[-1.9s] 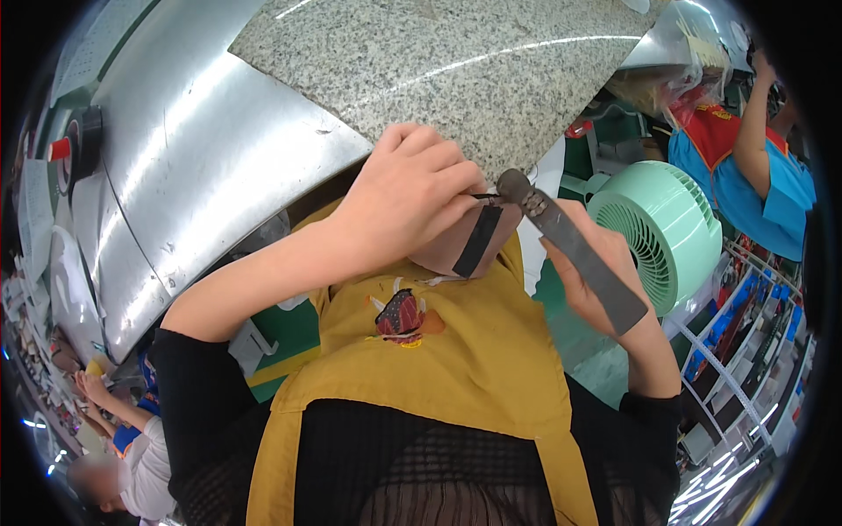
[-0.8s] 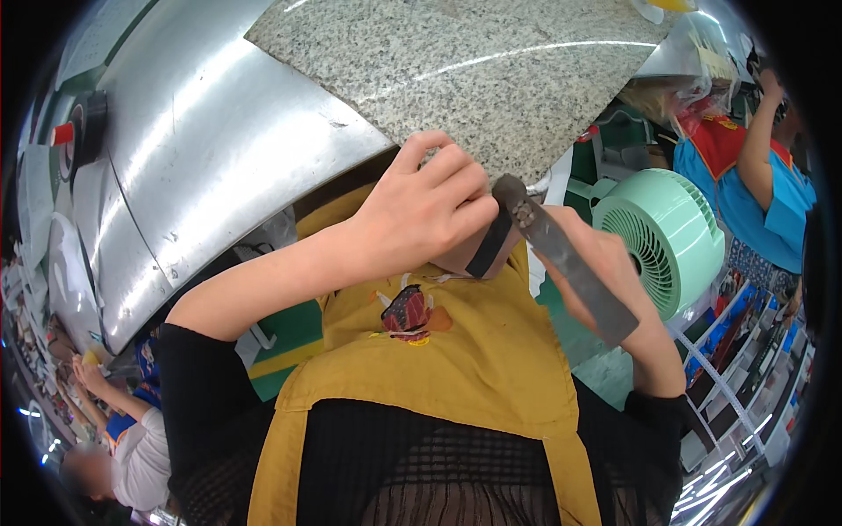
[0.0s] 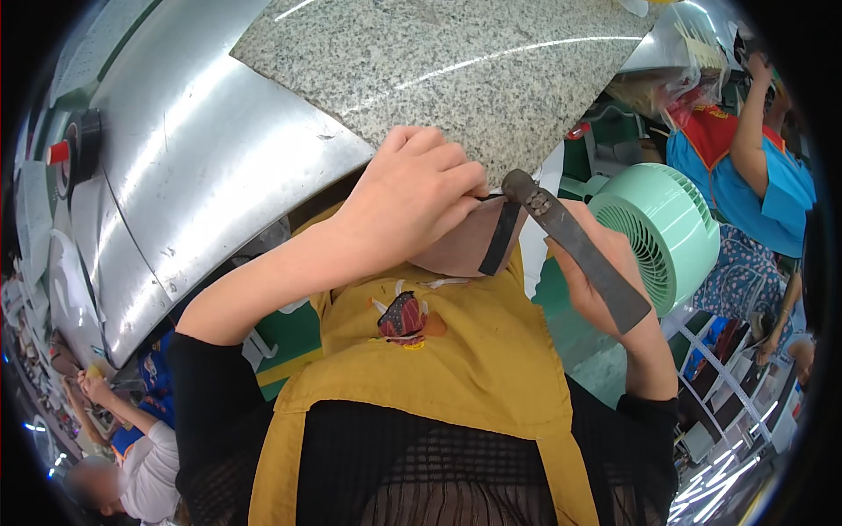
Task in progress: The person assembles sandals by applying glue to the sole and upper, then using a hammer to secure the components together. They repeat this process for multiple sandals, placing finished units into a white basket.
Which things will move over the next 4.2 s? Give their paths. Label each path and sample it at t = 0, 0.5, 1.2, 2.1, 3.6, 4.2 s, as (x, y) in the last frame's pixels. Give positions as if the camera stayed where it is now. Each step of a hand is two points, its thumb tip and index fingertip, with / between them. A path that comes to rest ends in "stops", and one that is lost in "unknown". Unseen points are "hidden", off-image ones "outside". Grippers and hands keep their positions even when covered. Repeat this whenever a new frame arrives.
cobbler's hammer with wooden handle: (571, 238) (588, 217) (564, 236) (587, 232) (543, 250) (609, 213)
left hand: (466, 199)/(475, 189) (450, 221)/(473, 206) (445, 210)/(458, 197) (481, 198)/(487, 190) (447, 215)/(467, 203) (451, 215)/(463, 208)
right hand: (554, 241)/(546, 214) (558, 241)/(552, 206) (546, 247)/(533, 217) (566, 238)/(563, 215) (541, 247)/(529, 212) (573, 239)/(561, 205)

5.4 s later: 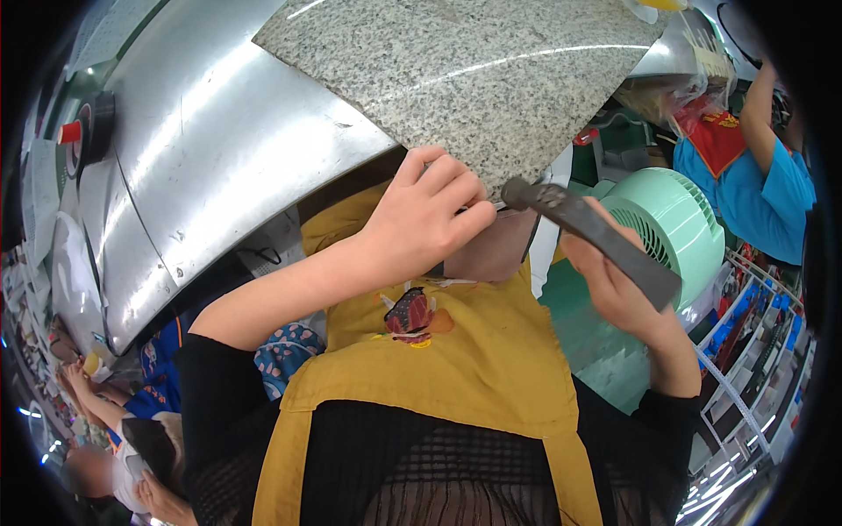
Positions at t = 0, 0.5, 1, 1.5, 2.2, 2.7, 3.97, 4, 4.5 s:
cobbler's hammer with wooden handle: (588, 224) (598, 118) (544, 79) (544, 79) (544, 79) (544, 79) (611, 192) (613, 194) (606, 212)
pinkish-brown shoe upper with black strip: (489, 247) (490, 249) (424, 214) (490, 238) (474, 262) (484, 238) stops
left hand: (463, 216)/(478, 207) (477, 211)/(478, 207) (502, 243)/(496, 235) (482, 217)/(475, 203) (480, 237)/(461, 229) (489, 194)/(487, 181) (484, 195)/(507, 181) (485, 194)/(505, 181) (481, 207)/(498, 194)
right hand: (564, 244)/(555, 224) (585, 122)/(574, 106) (538, 252)/(525, 222) (550, 228)/(549, 207) (537, 225)/(535, 206) (532, 191)/(537, 172) (581, 214)/(572, 180) (580, 214)/(572, 181) (580, 217)/(566, 188)

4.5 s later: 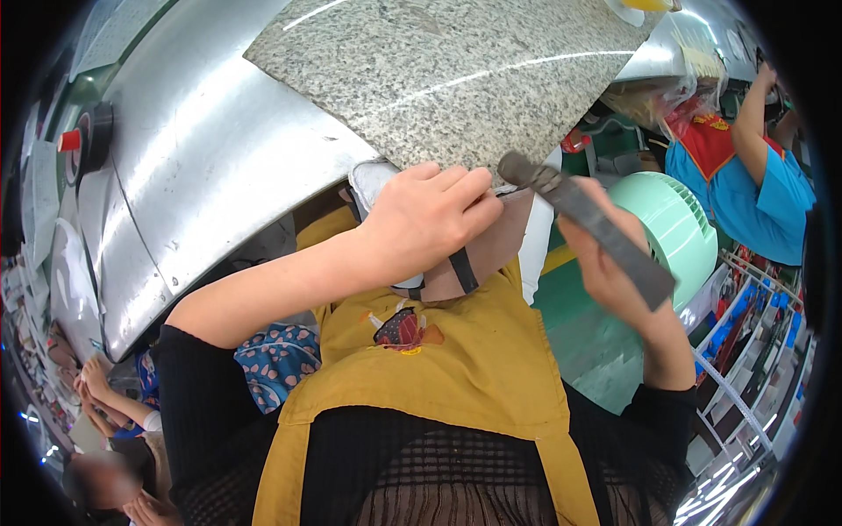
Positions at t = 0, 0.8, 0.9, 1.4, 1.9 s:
cobbler's hammer with wooden handle: (587, 217) (580, 199) (554, 216) (564, 195) (560, 200)
pinkish-brown shoe upper with black strip: (468, 252) (471, 243) (464, 243) (486, 220) (467, 225)
left hand: (465, 217)/(481, 203) (459, 217)/(476, 203) (465, 214)/(477, 202) (490, 185)/(489, 179) (469, 199)/(469, 189)
right hand: (562, 223)/(547, 195) (549, 223)/(535, 187) (549, 222)/(532, 192) (548, 194)/(545, 193) (545, 207)/(529, 193)

